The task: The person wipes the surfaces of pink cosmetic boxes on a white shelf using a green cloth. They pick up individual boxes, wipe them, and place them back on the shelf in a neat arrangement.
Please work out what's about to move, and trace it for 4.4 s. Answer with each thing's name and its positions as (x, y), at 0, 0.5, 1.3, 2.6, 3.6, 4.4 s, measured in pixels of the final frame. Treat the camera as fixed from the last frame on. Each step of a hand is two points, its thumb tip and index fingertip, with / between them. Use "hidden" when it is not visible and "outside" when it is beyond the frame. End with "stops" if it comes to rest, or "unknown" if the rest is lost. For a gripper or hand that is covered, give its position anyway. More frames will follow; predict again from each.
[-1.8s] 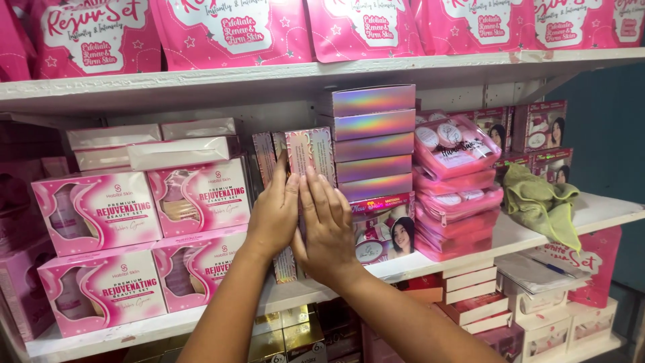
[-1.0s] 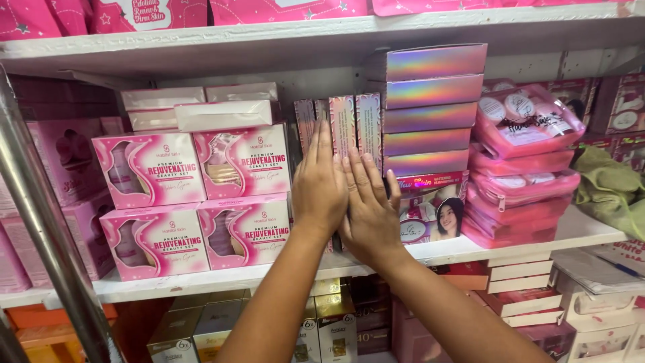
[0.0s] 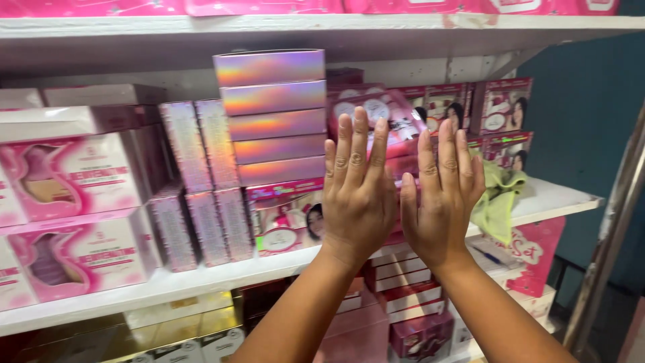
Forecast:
left hand: (383, 167)/(379, 121) (498, 179)/(497, 136) (476, 163)/(460, 139) (466, 180)/(442, 156) (462, 169)/(449, 156) (469, 158)/(443, 158)
right hand: (406, 175)/(427, 131) (513, 183)/(535, 146) (483, 157)/(490, 133) (472, 162)/(473, 142) (479, 149)/(489, 140) (477, 175)/(481, 168)

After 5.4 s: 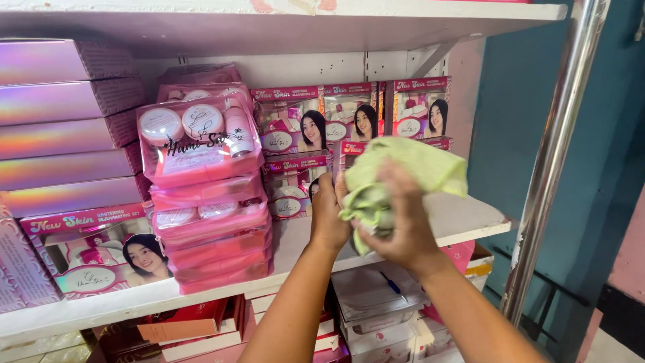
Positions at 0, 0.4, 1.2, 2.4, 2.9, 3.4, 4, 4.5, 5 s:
green cloth: (398, 182) (389, 179) (435, 185) (433, 197) (447, 185) (402, 235) (384, 239) (376, 230) (376, 230)
pink New Skin cosmetic box: (368, 171) (365, 169) (369, 168) (377, 162) (367, 161) (368, 163) (365, 162) (385, 175) (395, 150)
left hand: (342, 174)/(341, 182) (342, 171)/(345, 177) (327, 173)/(335, 179) (353, 180)/(346, 182) (333, 175)/(335, 181) (326, 174)/(335, 181) (323, 172)/(334, 179) (344, 170)/(350, 177) (378, 172)/(371, 132)
right hand: (359, 217)/(389, 169) (360, 214)/(384, 161) (440, 182)/(433, 169) (458, 178)/(443, 173) (475, 173)/(462, 161) (405, 202)/(423, 175) (386, 211)/(378, 203) (418, 177)/(408, 169) (395, 165)/(416, 148)

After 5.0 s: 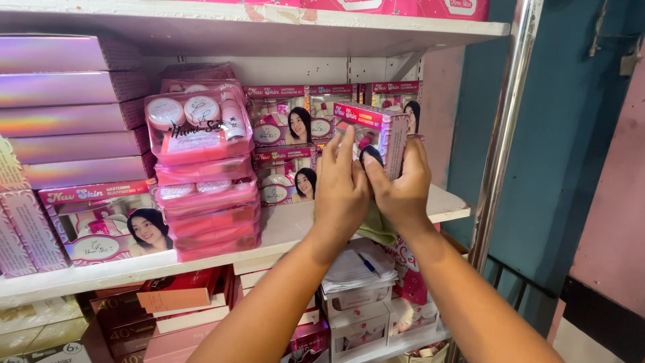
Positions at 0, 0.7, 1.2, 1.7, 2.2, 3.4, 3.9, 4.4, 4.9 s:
pink New Skin cosmetic box: (369, 143) (316, 113) (183, 85) outside outside outside outside outside outside
left hand: (355, 162)/(349, 127) (285, 140)/(291, 99) (148, 129)/(147, 62) outside outside outside outside outside outside
right hand: (369, 156)/(387, 142) (291, 154)/(338, 125) (169, 146)/(194, 117) outside outside outside outside outside outside

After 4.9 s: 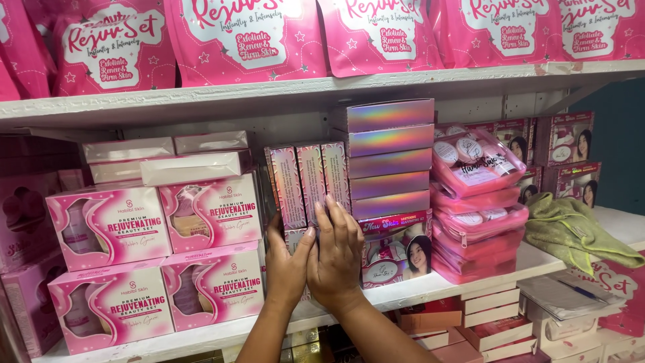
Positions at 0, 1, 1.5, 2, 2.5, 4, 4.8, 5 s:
pink New Skin cosmetic box: (572, 139) (572, 139) (572, 139) (572, 139) (572, 139) (571, 141) (593, 133) (611, 131)
left hand: (310, 230)/(280, 212) (327, 224)/(323, 187) (443, 213)/(447, 178) (579, 191)/(581, 155) (581, 193)/(571, 156) (576, 171)/(537, 146) (590, 154)/(554, 136) (591, 151)/(563, 134)
right hand: (313, 239)/(321, 204) (345, 230)/(354, 201) (451, 220)/(476, 191) (569, 185)/(594, 156) (605, 178)/(619, 152) (573, 161)/(594, 140) (586, 155)/(622, 130) (603, 151)/(638, 128)

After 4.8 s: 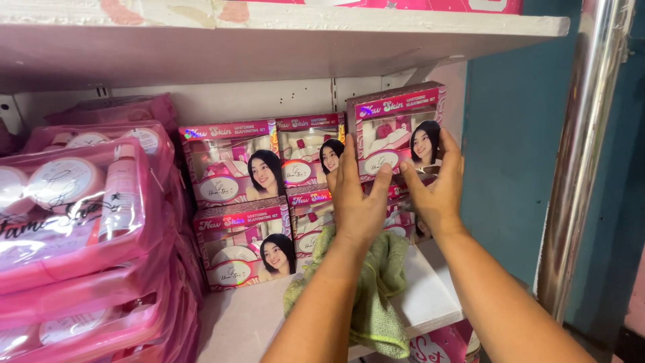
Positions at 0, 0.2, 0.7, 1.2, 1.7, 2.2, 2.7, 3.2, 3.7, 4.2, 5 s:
green cloth: (365, 287) (365, 287) (365, 287) (342, 283) (376, 253) (303, 270) (277, 276) (263, 294) (355, 278) (345, 314) (256, 311)
pink New Skin cosmetic box: (398, 133) (406, 133) (358, 167) (270, 230) (295, 264) (284, 261) (272, 252) (278, 244) (310, 254) (285, 239) (271, 239)
left hand: (389, 168)/(349, 137) (376, 165)/(345, 136) (326, 186)/(305, 169) (258, 243)/(236, 239) (276, 264)/(258, 256) (280, 275)/(266, 250) (275, 271)/(253, 249) (272, 267)/(277, 245) (246, 254)/(287, 253) (236, 255)/(255, 253) (239, 258)/(257, 253)
right hand: (403, 165)/(444, 130) (404, 164)/(452, 128) (370, 204)/(415, 165) (297, 312)/(328, 256) (369, 270)/(387, 247) (295, 303)/(318, 247) (279, 317)/(298, 292) (258, 339)/(257, 309) (341, 244)/(338, 219) (357, 295)/(353, 270) (282, 342)/(265, 305)

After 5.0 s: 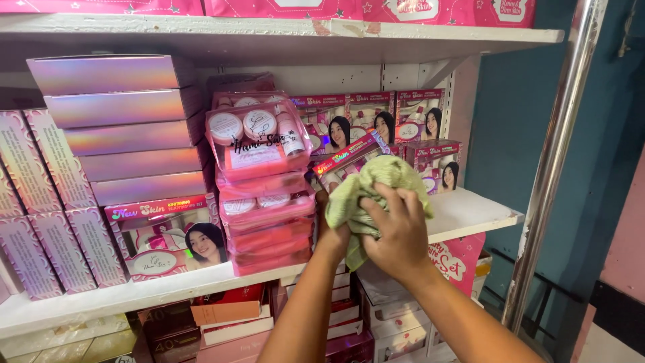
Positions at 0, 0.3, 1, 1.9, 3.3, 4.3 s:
green cloth: (375, 197) (387, 179) (414, 182) (388, 220) stops
pink New Skin cosmetic box: (353, 173) (355, 184) (355, 178) (380, 185) (197, 154) outside
left hand: (335, 183)/(336, 187) (337, 185)/(332, 189) (316, 183)/(313, 181) (338, 179)/(345, 179) (194, 234)/(111, 186) outside
right hand: (379, 225)/(373, 199) (385, 200)/(390, 172) (413, 184)/(428, 165) (410, 194)/(408, 190) (295, 158)/(272, 150) outside/(28, 115)

